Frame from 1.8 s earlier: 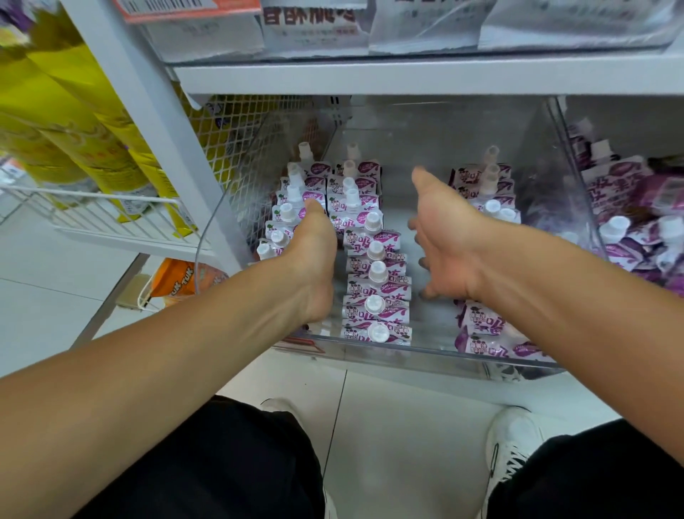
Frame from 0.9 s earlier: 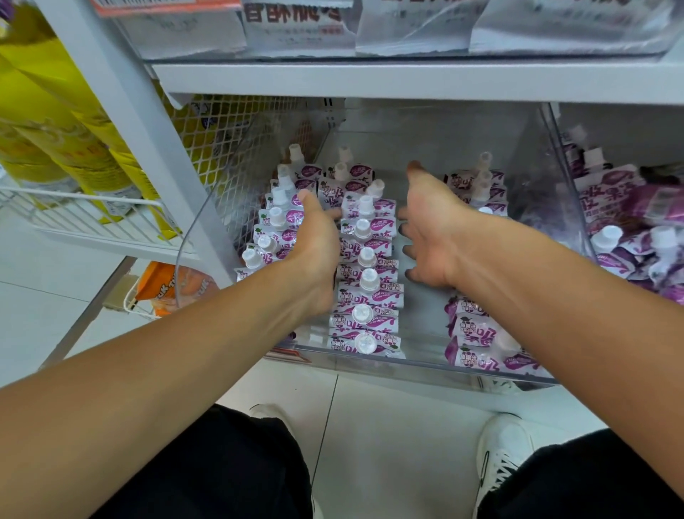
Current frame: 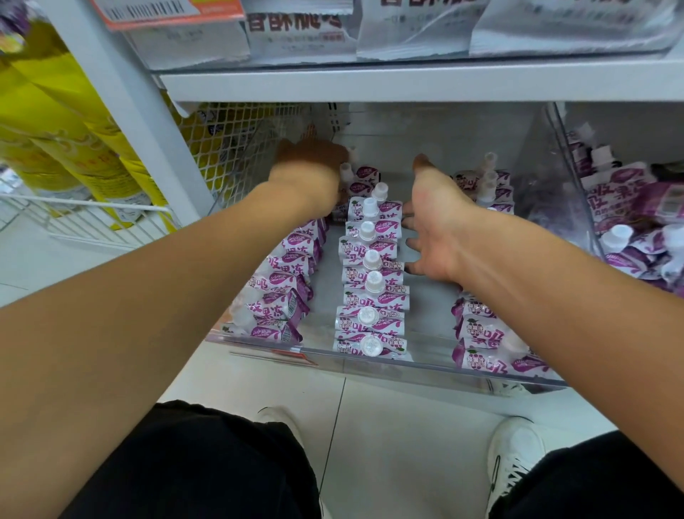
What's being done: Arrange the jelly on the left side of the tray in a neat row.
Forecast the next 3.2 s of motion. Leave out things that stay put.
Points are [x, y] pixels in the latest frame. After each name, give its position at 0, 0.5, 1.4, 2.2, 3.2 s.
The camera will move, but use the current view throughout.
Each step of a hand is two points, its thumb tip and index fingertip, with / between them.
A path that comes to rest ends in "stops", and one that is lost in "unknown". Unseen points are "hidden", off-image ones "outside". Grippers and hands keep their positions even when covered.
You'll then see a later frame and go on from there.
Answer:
purple jelly pouch: [356, 188] [380, 186] [362, 188] stops
left hand: [336, 179]/[343, 177] [367, 173]/[366, 173] [315, 198]/[302, 210] [336, 173]/[358, 197] [326, 155]/[367, 197]
right hand: [411, 155]/[402, 206] [414, 150]/[401, 200] [415, 160]/[407, 199] [415, 148]/[394, 188] [402, 130]/[365, 203]

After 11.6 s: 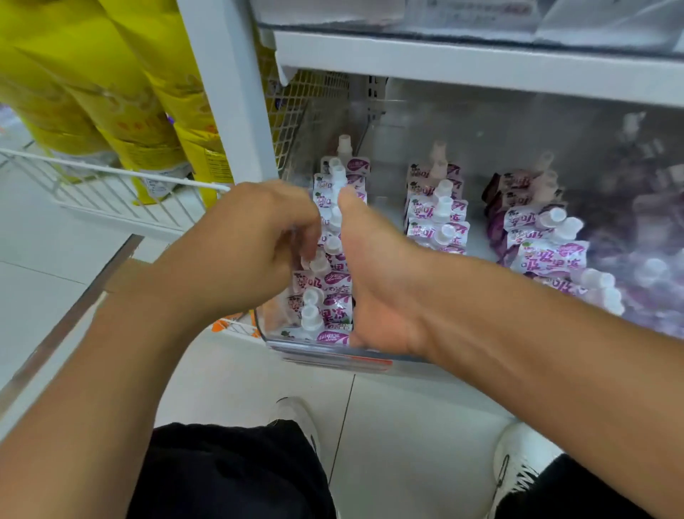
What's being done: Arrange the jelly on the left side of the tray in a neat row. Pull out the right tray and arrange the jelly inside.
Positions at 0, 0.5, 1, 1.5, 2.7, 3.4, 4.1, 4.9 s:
clear plastic tray: [454, 246] [454, 246] [454, 246] [454, 246] [450, 257] [459, 218] [458, 210] [458, 210]
left hand: [280, 244]/[311, 257] [277, 245]/[300, 265] [271, 242]/[305, 261] [266, 239]/[299, 263] [378, 347]/[371, 330] [373, 284]/[368, 268] outside outside

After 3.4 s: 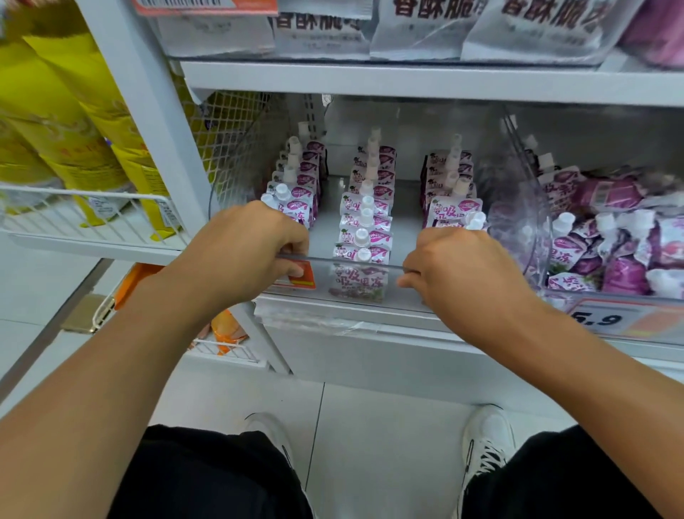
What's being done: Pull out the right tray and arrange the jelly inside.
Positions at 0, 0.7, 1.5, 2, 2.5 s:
clear plastic tray: [620, 230] [620, 230] outside outside outside
left hand: [305, 272]/[298, 258] [672, 339]/[626, 293] [631, 304]/[609, 292] outside/[677, 327] outside/[645, 269]
right hand: [402, 274]/[425, 280] outside outside outside outside

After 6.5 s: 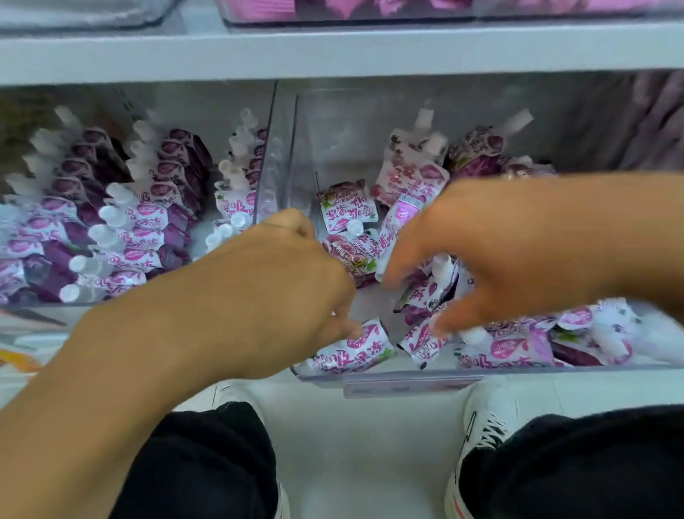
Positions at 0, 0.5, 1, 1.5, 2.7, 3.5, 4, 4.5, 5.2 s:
purple jelly pouch: [351, 351] [364, 355] stops
purple jelly pouch: [427, 337] [425, 260] [351, 338] [363, 328] [355, 329] stops
purple jelly pouch: hidden hidden hidden [377, 268] [355, 300] stops
purple jelly pouch: [353, 255] [353, 255] [353, 255] [353, 255] hidden [364, 247] [369, 229] [371, 186] [344, 278]
left hand: [375, 329]/[340, 310] [381, 328]/[343, 312] [365, 321]/[331, 300] [387, 338]/[363, 313] [346, 301]/[337, 271] [351, 256]/[345, 245] [359, 264]/[354, 218] [375, 220]/[358, 186] [341, 206]/[368, 172]

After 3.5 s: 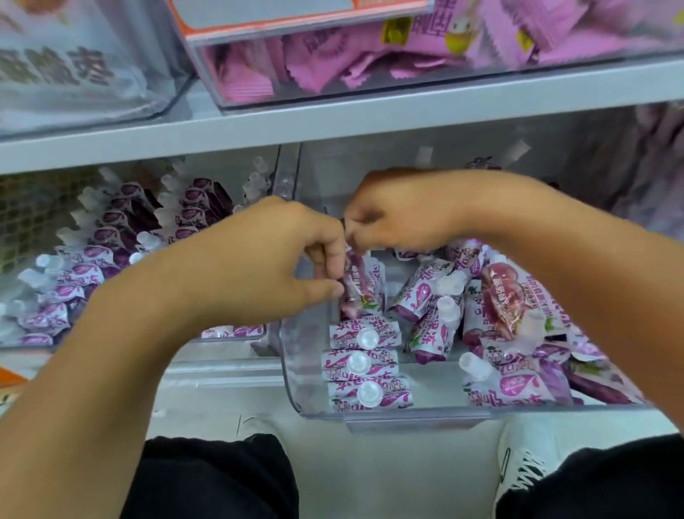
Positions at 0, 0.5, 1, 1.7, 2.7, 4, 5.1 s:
purple jelly pouch: [363, 284] [366, 266] [362, 228] [347, 313] [372, 302] [366, 308] [366, 308]
purple jelly pouch: [421, 289] [421, 289] [421, 289] hidden [416, 284] [369, 277] [361, 280]
purple jelly pouch: [355, 242] [355, 242] [355, 242] [355, 242] [355, 242] [355, 242] [386, 249]
left hand: [350, 293]/[343, 284] [358, 300]/[354, 256] [372, 258]/[354, 227] [336, 248]/[362, 213] [392, 322]/[340, 292] [385, 286]/[352, 239] [364, 265]/[361, 234]
right hand: [348, 234]/[363, 245] [374, 294]/[375, 262] [387, 279]/[381, 237] [366, 320]/[368, 307] [425, 252]/[441, 263] [393, 276]/[370, 246] [381, 240]/[378, 226]

